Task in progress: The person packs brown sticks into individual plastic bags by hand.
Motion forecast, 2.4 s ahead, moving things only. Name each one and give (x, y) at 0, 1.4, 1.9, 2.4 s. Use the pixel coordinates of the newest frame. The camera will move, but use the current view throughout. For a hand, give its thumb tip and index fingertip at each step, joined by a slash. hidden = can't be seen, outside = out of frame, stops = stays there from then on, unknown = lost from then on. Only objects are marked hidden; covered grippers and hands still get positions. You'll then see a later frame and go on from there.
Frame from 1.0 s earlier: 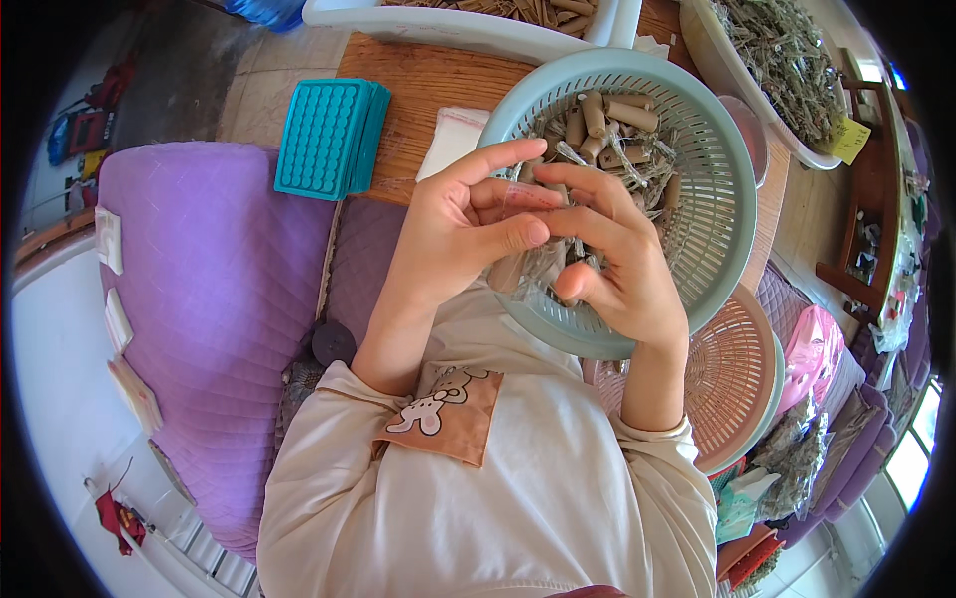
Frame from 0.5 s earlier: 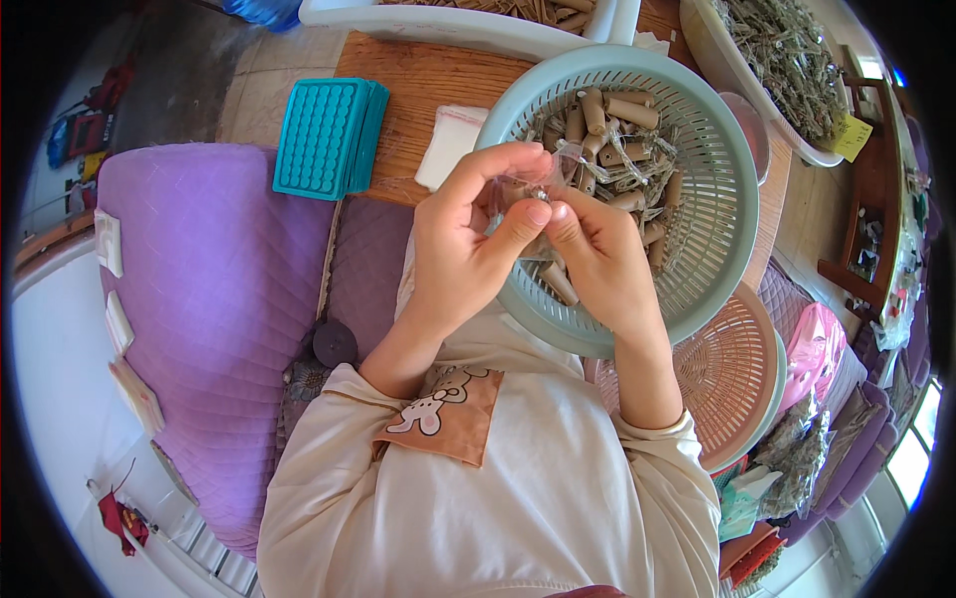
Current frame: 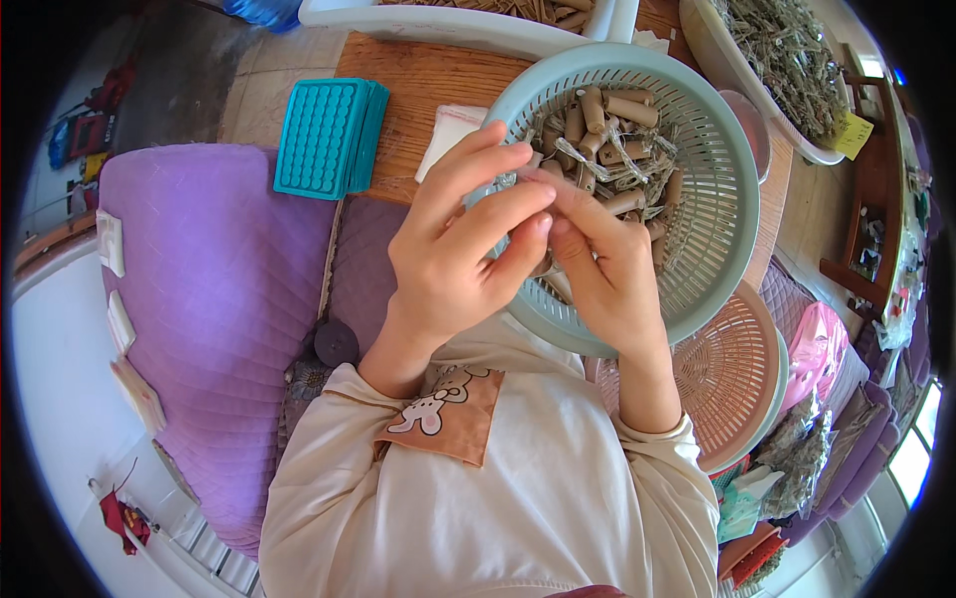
small clear plastic bag of brown sticks: (529, 232) (605, 287) (587, 286) (642, 304)
left hand: (529, 210)/(536, 181) (492, 237)/(509, 254) (573, 247)/(538, 262) (578, 261)/(563, 264)
right hand: (555, 220)/(538, 184) (636, 267)/(607, 236) (620, 271)/(583, 245) (671, 257)/(666, 274)

